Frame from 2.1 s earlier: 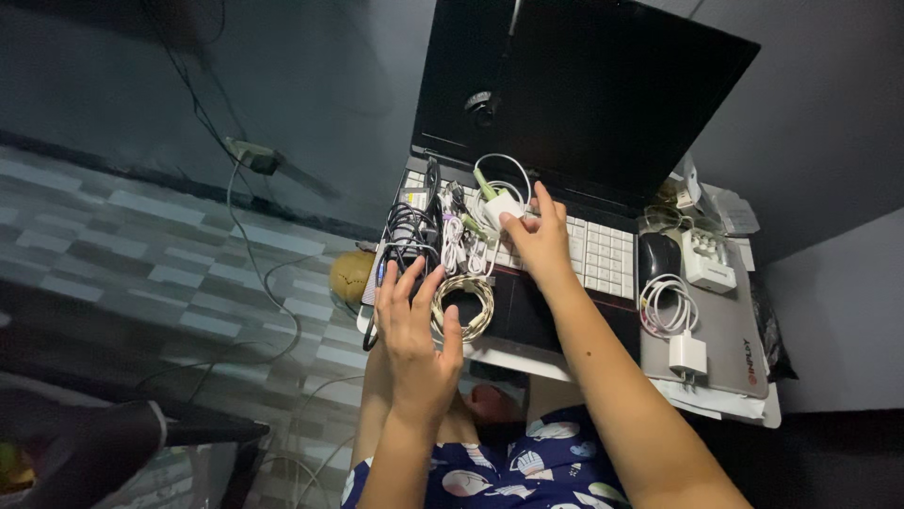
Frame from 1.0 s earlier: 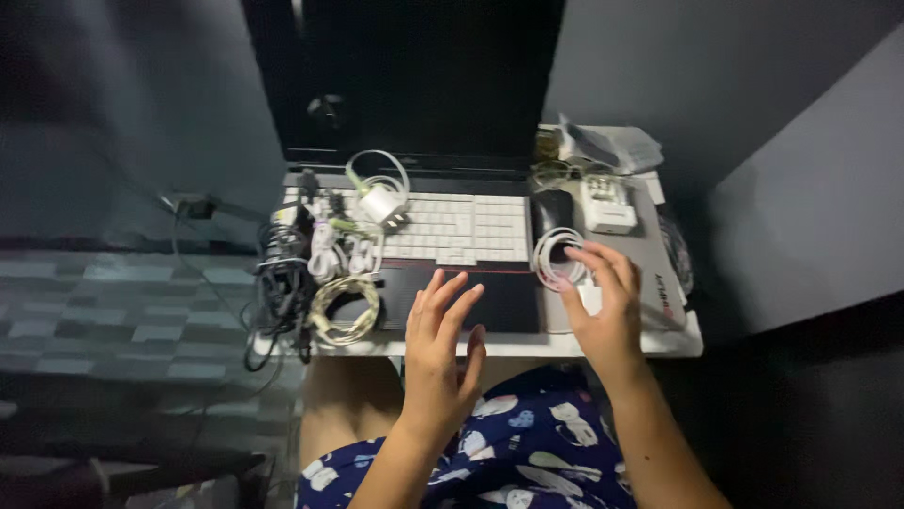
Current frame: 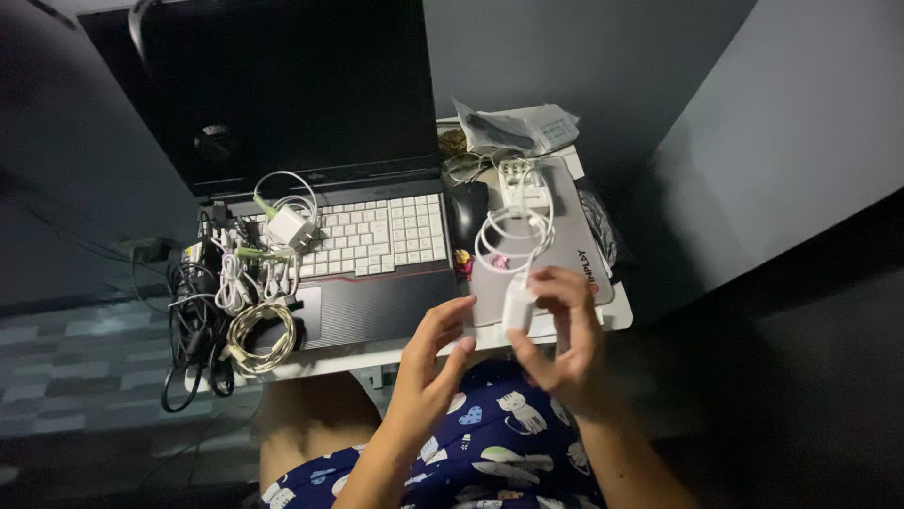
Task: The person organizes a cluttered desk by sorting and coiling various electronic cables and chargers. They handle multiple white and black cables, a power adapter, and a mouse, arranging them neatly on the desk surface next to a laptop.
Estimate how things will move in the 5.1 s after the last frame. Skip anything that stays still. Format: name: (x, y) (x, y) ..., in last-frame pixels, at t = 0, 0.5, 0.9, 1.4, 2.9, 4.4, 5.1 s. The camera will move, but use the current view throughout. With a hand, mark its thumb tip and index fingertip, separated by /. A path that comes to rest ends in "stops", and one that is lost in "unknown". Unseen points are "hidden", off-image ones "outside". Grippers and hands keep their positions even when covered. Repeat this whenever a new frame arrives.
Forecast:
white charger with white cable: (516, 271) (413, 342) (387, 306) (383, 384) (370, 421) (360, 414) (370, 423)
left hand: (472, 342)/(473, 301) (372, 325)/(367, 278) (241, 341)/(229, 304) (233, 356)/(228, 331) (361, 390)/(383, 401) (347, 379)/(387, 374) (361, 384)/(392, 406)
right hand: (512, 335)/(532, 286) (452, 420)/(442, 385) (508, 344)/(504, 305) (483, 334)/(478, 310) (410, 351)/(407, 361) (384, 389)/(388, 375) (390, 365)/(399, 382)

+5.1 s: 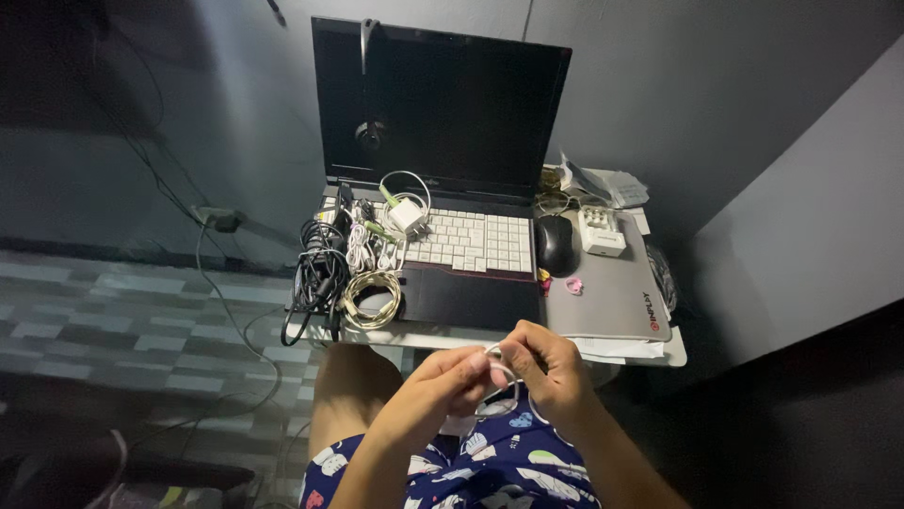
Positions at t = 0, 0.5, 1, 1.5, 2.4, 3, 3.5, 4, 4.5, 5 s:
white charger with white cable: (487, 387) (483, 382) (471, 371) (384, 337) (462, 376) (407, 347) (459, 376) (442, 362) (415, 339) (448, 354)
left hand: (481, 354)/(501, 380) (474, 344)/(500, 348) (438, 326)/(467, 339) (320, 297)/(333, 269) (439, 344)/(477, 363) (360, 307)/(383, 310) (446, 341)/(465, 360) (415, 318)/(443, 305) (390, 312)/(389, 279) (455, 341)/(471, 306)
right hand: (506, 345)/(504, 364) (505, 343)/(501, 360) (499, 347)/(502, 359) (498, 378)/(494, 393) (517, 335)/(503, 351) (501, 342)/(491, 354) (484, 364)/(473, 347) (488, 357)/(481, 349) (459, 395)/(450, 400) (475, 386)/(467, 398)

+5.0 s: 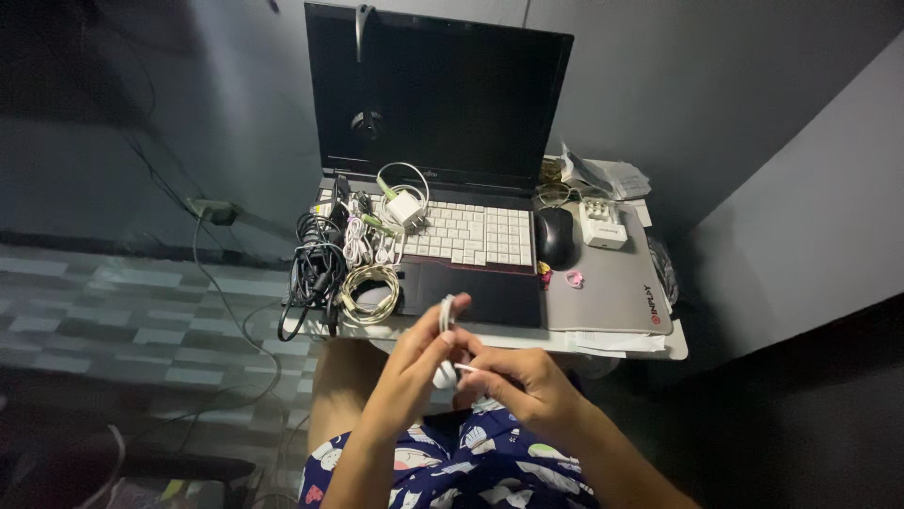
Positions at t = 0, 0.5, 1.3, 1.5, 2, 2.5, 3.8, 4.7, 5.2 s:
white charger with white cable: (446, 348) (469, 369) (389, 318) (386, 322) (434, 321) (481, 368) (466, 358) (446, 344) (479, 353)
left hand: (453, 334)/(470, 299) (445, 332)/(482, 354) (332, 296)/(361, 272) (342, 304)/(355, 276) (441, 321)/(445, 282) (471, 354)/(485, 382) (460, 335)/(470, 349) (420, 310)/(433, 330) (461, 328)/(475, 354)
right hand: (474, 380)/(466, 392) (506, 347)/(508, 348) (496, 349)/(493, 359) (465, 408)/(460, 412) (479, 390)/(470, 398) (499, 348)/(501, 349) (491, 340)/(477, 345) (478, 355)/(475, 330) (501, 327)/(495, 320)

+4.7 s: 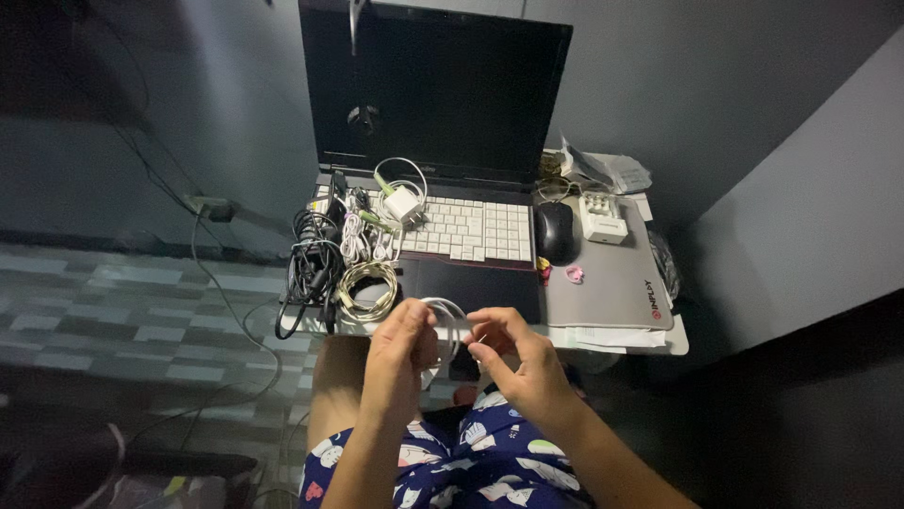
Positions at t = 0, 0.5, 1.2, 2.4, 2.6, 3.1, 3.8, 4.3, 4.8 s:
white charger with white cable: (442, 339) (476, 349) (462, 346) (464, 343) (454, 339) (436, 333) (462, 349) stops
left hand: (416, 306)/(430, 325) (458, 324)/(472, 349) (443, 317)/(458, 340) (446, 315)/(461, 338) (436, 311)/(452, 330) (411, 304)/(428, 324) (442, 314)/(456, 337) (433, 307)/(448, 330) (440, 310)/(455, 331)
right hand: (475, 350)/(471, 325) (497, 322)/(491, 316) (479, 336)/(466, 337) (460, 373)/(456, 336) (460, 367)/(456, 337) (484, 349)/(482, 343) (486, 333)/(479, 323) (484, 336)/(473, 336) (489, 328)/(481, 326)

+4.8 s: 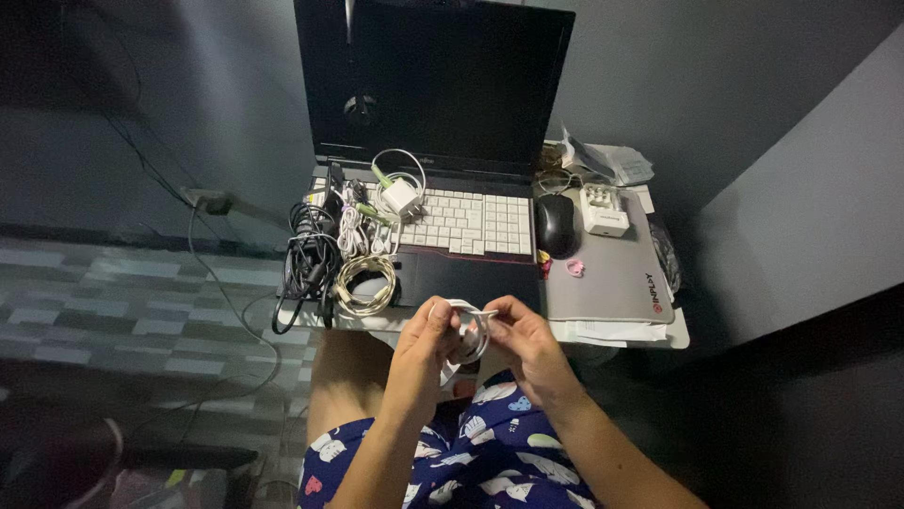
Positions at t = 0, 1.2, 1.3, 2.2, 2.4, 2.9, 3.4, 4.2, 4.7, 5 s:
right hand: (490, 322)/(482, 319) (470, 351)/(472, 339) (469, 349)/(472, 339) (468, 343)/(470, 333) (468, 344)/(469, 335) (464, 346)/(467, 340) (464, 344)/(463, 340) (464, 344)/(459, 337) (463, 344)/(458, 337) (459, 355)/(455, 339)

